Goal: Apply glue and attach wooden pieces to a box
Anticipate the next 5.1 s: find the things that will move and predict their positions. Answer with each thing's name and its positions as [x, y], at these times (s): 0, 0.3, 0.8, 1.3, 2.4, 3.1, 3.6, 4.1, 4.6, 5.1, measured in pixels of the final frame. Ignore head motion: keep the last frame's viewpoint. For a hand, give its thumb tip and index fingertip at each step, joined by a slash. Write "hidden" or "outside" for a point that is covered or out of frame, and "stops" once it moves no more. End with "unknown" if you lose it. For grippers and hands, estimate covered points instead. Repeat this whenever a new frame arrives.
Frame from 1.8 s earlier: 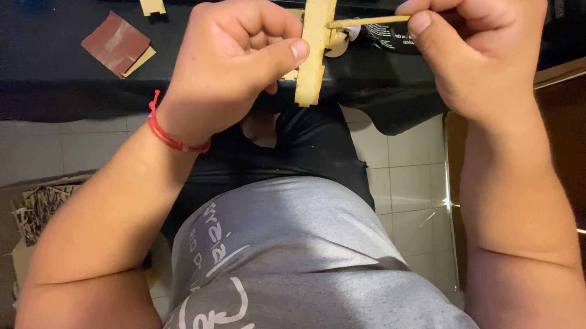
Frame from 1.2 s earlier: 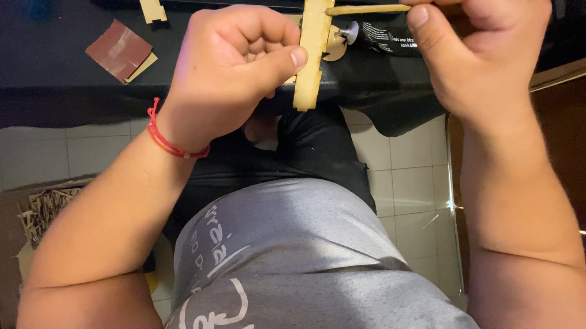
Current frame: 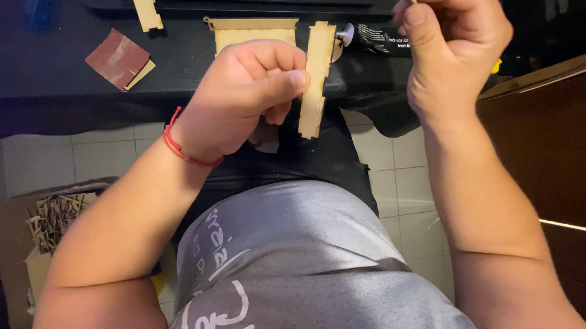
short notched wooden side strip: [316, 80] [278, 78] [200, 68] [209, 70] [212, 73] [229, 81] [229, 83] [229, 81] [226, 80] [223, 85]
thin wooden glue stick: [414, 2] [384, 33] [357, 62] [377, 76] stops
partly assembled wooden box: [255, 37] [255, 37] [255, 37] [255, 37] [249, 64] [261, 71] [269, 68] [275, 66] stops
left hand: [307, 78]/[304, 85] [271, 81]/[270, 75] [182, 69]/[191, 71] [194, 75]/[188, 83] [202, 77]/[197, 87] [219, 86]/[215, 92] [224, 83]/[217, 90] [216, 78]/[216, 91] [217, 75]/[216, 90] [214, 81]/[213, 94]
right hand: [414, 5]/[418, 3] [393, 4]/[394, 28] [368, 69]/[364, 71] [268, 115]/[267, 95] [255, 92]/[257, 82] [262, 100]/[268, 95] [259, 101]/[270, 96] [256, 101]/[270, 95] [253, 100]/[263, 98] [252, 100]/[261, 99]

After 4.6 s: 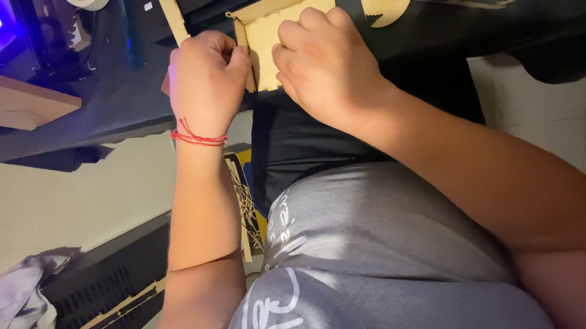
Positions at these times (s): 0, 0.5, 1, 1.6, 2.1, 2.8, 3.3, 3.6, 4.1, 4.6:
short notched wooden side strip: [245, 55] [245, 60] [246, 60] [250, 62] [250, 63] [254, 61] [254, 64] [253, 69] [260, 71] [262, 74]
partly assembled wooden box: [279, 35] [282, 38] [280, 38] [286, 38] [286, 37] [291, 35] [290, 37] [293, 39] [302, 45] [303, 47]
left hand: [232, 53]/[237, 71] [233, 59]/[236, 75] [238, 58]/[230, 82] [239, 61]/[227, 82] [243, 59]/[237, 81] [244, 55]/[244, 84] [246, 58]/[246, 81] [244, 65]/[248, 80] [255, 72]/[252, 89] [258, 71]/[256, 80]
right hand: [283, 72]/[294, 65] [281, 72]/[293, 67] [282, 71]/[290, 67] [294, 65]/[296, 70] [297, 65]/[296, 69] [295, 72]/[298, 76] [298, 80]/[296, 79] [296, 86]/[294, 85] [303, 88]/[299, 82] [302, 88]/[302, 83]

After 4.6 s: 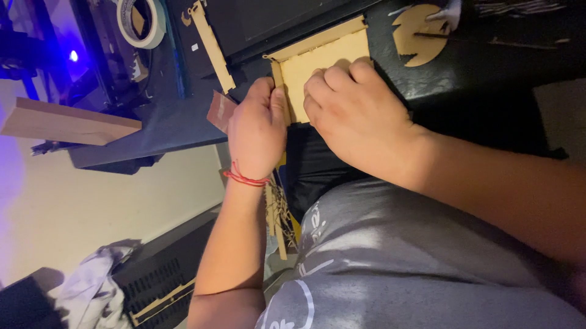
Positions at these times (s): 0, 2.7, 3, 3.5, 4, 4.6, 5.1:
short notched wooden side strip: [281, 91] [319, 58] outside outside [456, 207] outside outside
partly assembled wooden box: [320, 66] [350, 72] [558, 188] [560, 245] [398, 214] [339, 296] [307, 319]
left hand: [276, 90]/[276, 97] [280, 176]/[221, 133] [336, 140]/[263, 102] [366, 158]/[313, 107] outside/[291, 186] [345, 323]/[258, 280] [329, 323]/[249, 286]
right hand: [320, 107]/[320, 101] [329, 5]/[350, 20] [562, 95]/[567, 75] [559, 187]/[571, 181] [437, 163]/[446, 138] [378, 210]/[373, 182] outside/[321, 248]

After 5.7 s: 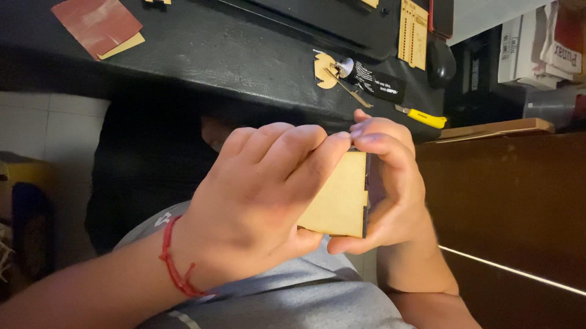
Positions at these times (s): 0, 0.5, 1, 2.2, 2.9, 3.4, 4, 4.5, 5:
short notched wooden side strip: [367, 194] [413, 184] [417, 190] [374, 183] [362, 182] [346, 162] [354, 144] [357, 160] [367, 177]
partly assembled wooden box: [330, 192] [339, 182] [345, 190] [325, 180] [323, 188] [309, 169] [322, 173] [326, 182] [325, 193]
left hand: [324, 214]/[340, 144] [292, 261]/[277, 115] [298, 270]/[290, 135] [334, 241]/[335, 143] [326, 220]/[341, 163] [311, 219]/[326, 137] [342, 229]/[351, 135] [342, 228]/[357, 148] [343, 237]/[335, 110]
right hand: [335, 257]/[360, 143] [377, 249]/[417, 128] [381, 254]/[423, 135] [340, 244]/[386, 121] [351, 264]/[362, 121] [361, 193]/[379, 94] [373, 185]/[379, 171] [367, 199]/[378, 190] [367, 194]/[373, 185]

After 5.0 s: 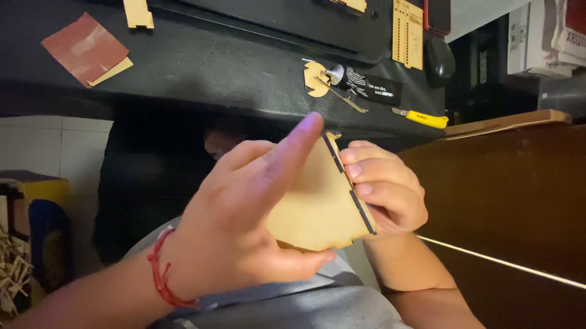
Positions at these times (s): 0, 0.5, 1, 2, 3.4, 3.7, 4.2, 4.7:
short notched wooden side strip: [352, 185] [341, 171] [348, 177] hidden [383, 160] [380, 155] [282, 60] [286, 72]
partly assembled wooden box: [311, 201] [307, 191] [312, 195] [329, 167] [351, 195] [349, 190] [271, 86] [281, 101]
left hand: [331, 243]/[311, 124] [321, 227]/[333, 139] [333, 217]/[326, 131] [340, 175]/[370, 158] [363, 230]/[360, 140] [348, 204]/[361, 137] [285, 86]/[261, 51] [263, 81]/[271, 75]
right hand: [355, 200]/[360, 191] [344, 198]/[349, 175] [342, 220]/[365, 184] [366, 212]/[475, 170] [395, 253]/[415, 189] [389, 245]/[411, 186] [297, 84]/[297, 75] [305, 92]/[301, 85]

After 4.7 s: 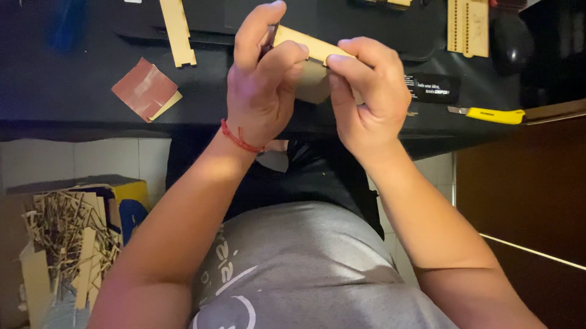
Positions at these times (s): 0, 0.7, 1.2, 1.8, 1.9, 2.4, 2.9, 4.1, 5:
short notched wooden side strip: [316, 49] [319, 67] [330, 62] [341, 54] [336, 53] [333, 50] [340, 49] [322, 48] [238, 91]
partly assembled wooden box: [313, 80] [316, 92] [323, 89] [332, 74] [327, 73] [322, 75] [329, 76] [307, 86] [285, 102]
left hand: [294, 62]/[303, 55] [295, 73]/[312, 70] [301, 71]/[264, 17] [228, 80]/[224, 89] [132, 84]/[135, 95] [272, 62]/[257, 17] [287, 56]/[291, 35] [344, 110]/[272, 25] [269, 120]/[264, 96]
right hand: [338, 69]/[333, 60] [345, 82]/[334, 78] [348, 77]/[347, 73] [357, 67]/[355, 71] [353, 65]/[347, 73] [344, 65]/[345, 52] [352, 60]/[352, 53] [331, 77]/[346, 71] [323, 140]/[328, 123]

